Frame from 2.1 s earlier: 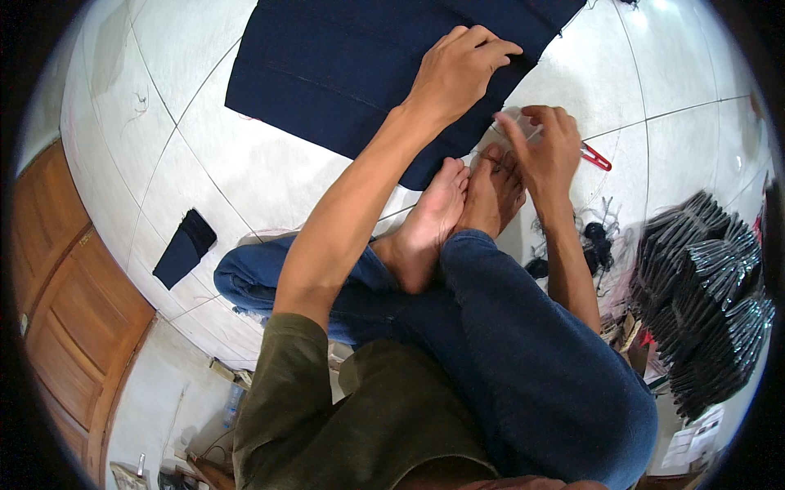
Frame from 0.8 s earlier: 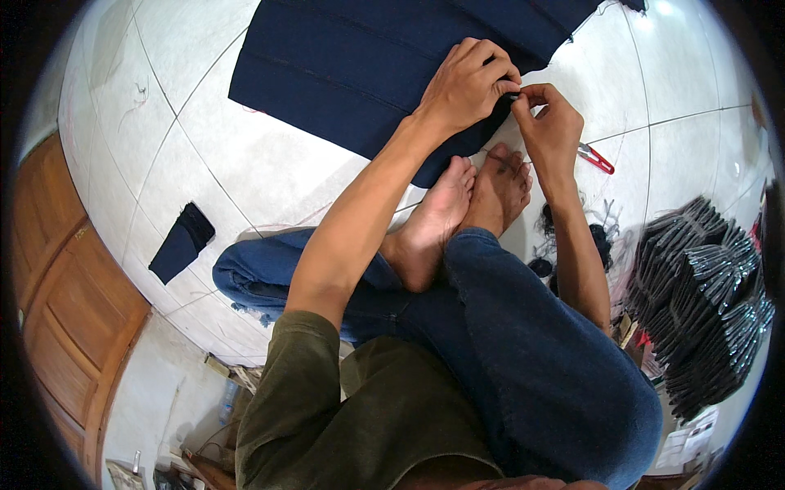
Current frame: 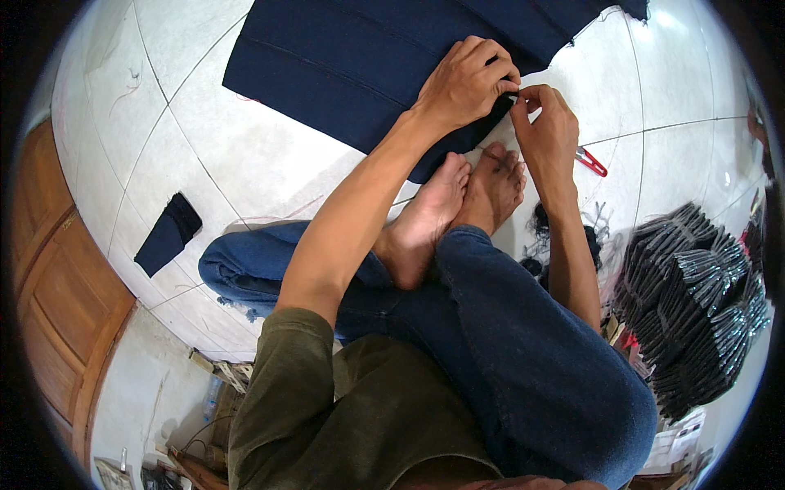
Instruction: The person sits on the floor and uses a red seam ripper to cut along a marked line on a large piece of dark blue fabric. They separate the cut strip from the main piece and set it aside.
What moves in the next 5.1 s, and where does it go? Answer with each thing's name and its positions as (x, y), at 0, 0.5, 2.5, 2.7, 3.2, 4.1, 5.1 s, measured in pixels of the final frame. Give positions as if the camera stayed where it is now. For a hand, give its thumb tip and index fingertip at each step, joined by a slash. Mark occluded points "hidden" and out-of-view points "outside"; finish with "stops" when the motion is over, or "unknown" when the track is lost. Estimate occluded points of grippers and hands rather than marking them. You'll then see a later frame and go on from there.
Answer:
large dark blue fabric piece: (383, 59) (383, 64) (400, 62) (402, 63) (401, 62) (399, 53) (408, 45)
red thread snips: (591, 160) (591, 160) (591, 160) (591, 160) (591, 160) (580, 120) (583, 96)
left hand: (516, 89)/(511, 81) (513, 86)/(510, 78) (518, 86)/(514, 78) (515, 82)/(509, 75) (515, 82)/(511, 73) (535, 86)/(528, 69) (549, 90)/(540, 78)
right hand: (516, 101)/(525, 98) (571, 137)/(584, 130) (523, 104)/(528, 102) (507, 112)/(514, 114) (516, 92)/(514, 97) (585, 131)/(595, 112) (564, 91)/(577, 73)

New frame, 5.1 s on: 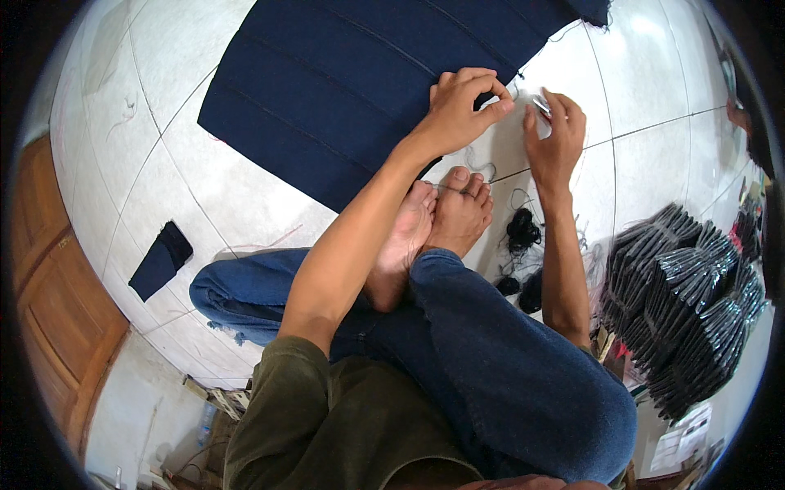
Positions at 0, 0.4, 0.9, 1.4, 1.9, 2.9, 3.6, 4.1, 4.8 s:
large dark blue fabric piece: (374, 80) (364, 83) (372, 73) (362, 79) (371, 74) (421, 51) (395, 47) (384, 58) (407, 57)
red thread snips: (543, 111) (562, 126) stops
bunch of pulled dark thread: hidden hidden hidden hidden hidden (615, 208) (483, 157) hidden hidden
left hand: (509, 110)/(501, 99) (480, 89)/(483, 76) (474, 64)/(496, 61) (453, 128)/(477, 113) (490, 140)/(481, 131) (388, 19)/(310, 11) (361, 176)/(347, 160) (382, 195)/(371, 194) (376, 48)/(284, 50)
right hand: (526, 109)/(537, 90) (583, 148)/(572, 143) (494, 163)/(509, 147) (460, 166)/(467, 160) (525, 85)/(495, 48) (611, 215)/(595, 215) (482, 167)/(469, 168) (375, 196)/(357, 180) (603, 227)/(592, 220)

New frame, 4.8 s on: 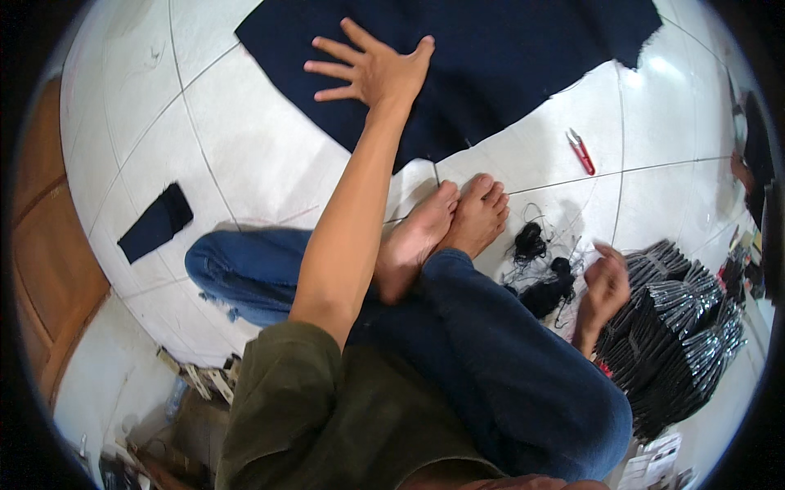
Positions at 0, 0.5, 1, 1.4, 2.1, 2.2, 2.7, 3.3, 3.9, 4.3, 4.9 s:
large dark blue fabric piece: (454, 61) (492, 3) outside outside (470, 6) (479, 10) (470, 0) (476, 4) (476, 11) (478, 15) (478, 32)
bunch of pulled dark thread: hidden (515, 122) hidden hidden hidden hidden (501, 157) hidden hidden (515, 158) (522, 181)
left hand: (426, 46)/(335, 27) (470, 45)/(391, 11) (442, 42)/(368, 23) (400, 21)/(340, 9) (395, 22)/(339, 9) (403, 24)/(347, 9) (408, 18)/(330, 14) (406, 17)/outside (402, 18)/outside (413, 14)/outside (399, 11)/outside
right hand: (607, 250)/(598, 243) (489, 140)/(500, 124) (506, 231)/(512, 247) (495, 168)/(518, 179) (520, 206)/(539, 228) (536, 228)/(550, 252) (486, 155)/(504, 169) (479, 171)/(480, 186) (532, 260)/(550, 280) (485, 160)/(503, 176) (503, 268)/(523, 285)

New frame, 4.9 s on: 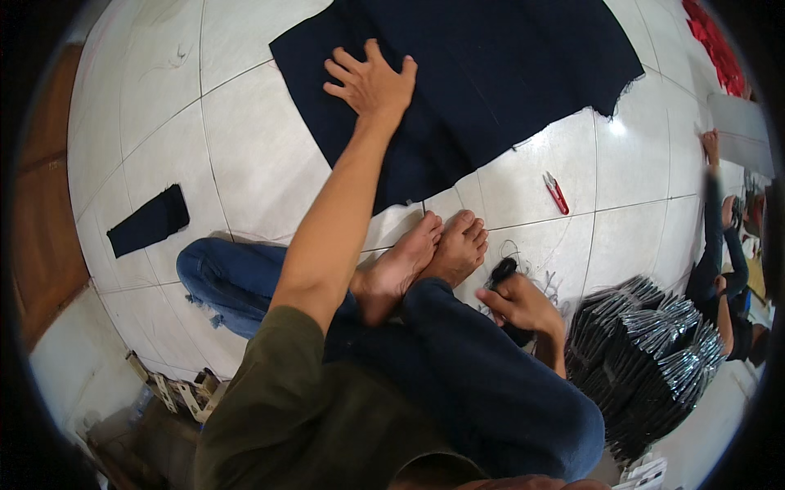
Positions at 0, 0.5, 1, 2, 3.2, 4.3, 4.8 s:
large dark blue fabric piece: (460, 80) (454, 75) (462, 67) hidden (442, 96) (455, 84) (447, 84)
bunch of pulled dark thread: (493, 214) (498, 232) (508, 250) (528, 289) (492, 214) (499, 192) (532, 258)
left hand: (392, 57)/(351, 35) (372, 45)/(343, 27) (371, 45)/(337, 24) unknown
right hand: (476, 294)/(495, 311) (481, 228)/(493, 249) (474, 278)/(489, 291) (512, 287)/(526, 312) (472, 210)/(487, 231) (467, 194)/(483, 204) (510, 254)/(526, 274)

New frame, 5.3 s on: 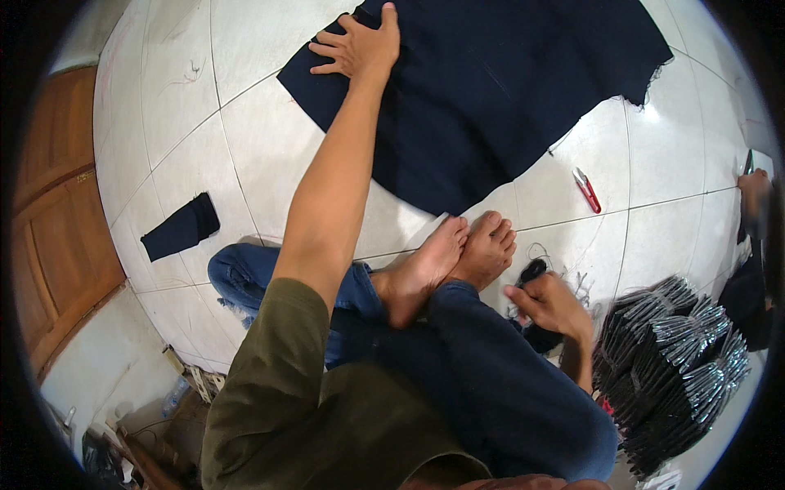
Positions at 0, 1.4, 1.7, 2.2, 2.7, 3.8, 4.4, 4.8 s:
large dark blue fabric piece: (478, 80) (492, 85) (488, 84) (492, 85) (486, 95) (474, 99) (474, 99) (522, 74)
bunch of pulled dark thread: hidden hidden (541, 264) (555, 246) hidden (538, 288) stops
left hand: (396, 13)/(346, 14) (384, 15)/(348, 1) (388, 15)/(351, 1) (382, 14)/(353, 4) (373, 13)/(344, 3) (545, 287)/(543, 278) (514, 212)/(517, 193) (413, 156)/(420, 130)
right hand: (514, 290)/(532, 314) (566, 325)/(579, 349) (516, 263)/(519, 265) (533, 238)/(546, 259) (573, 335)/(576, 352) (573, 362)/(567, 355) (604, 199)/(606, 180) (542, 131)/(537, 100)

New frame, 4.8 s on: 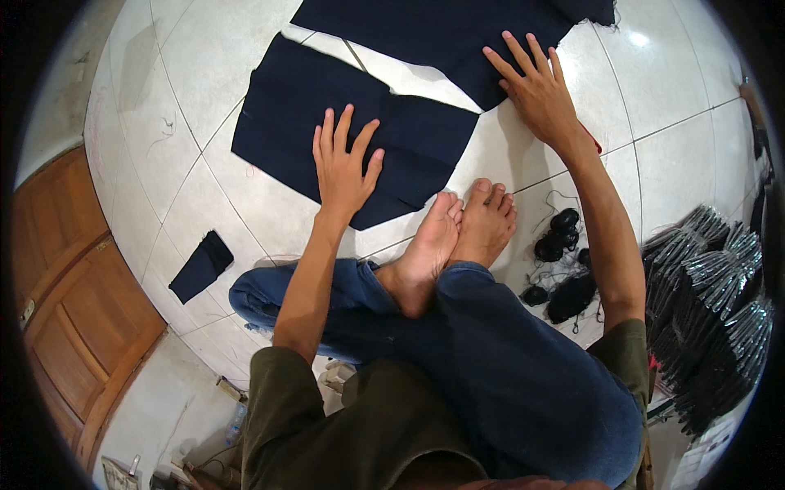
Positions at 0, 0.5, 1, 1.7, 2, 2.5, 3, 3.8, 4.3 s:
red thread snips: (596, 145) (573, 134) (498, 129) (551, 130) (537, 103) (544, 109) (528, 123) stops
medium dark blue fabric panel: (356, 129) (347, 129) (350, 131) (353, 132) (323, 126) (326, 135) (334, 129) (339, 160) (327, 161)
narrow dark blue fabric strip: hidden hidden hidden hidden (303, 197) (309, 214) (292, 238) stops
left hand: (379, 149)/(378, 121) (480, 129)/(487, 96) (484, 137)/(495, 97) (395, 151)/(401, 121) (366, 120)/(351, 91) (417, 199)/(408, 185) (288, 145)/(266, 131) (265, 143)/(239, 135) (411, 136)/(412, 127)
right hand: (506, 81)/(487, 51) (567, 135)/(573, 120) (502, 130)/(501, 131) (544, 133)/(550, 119) (535, 108)/(540, 93) (545, 118)/(552, 98) (450, 124)/(458, 119) (448, 138)/(472, 152) (420, 150)/(433, 134)

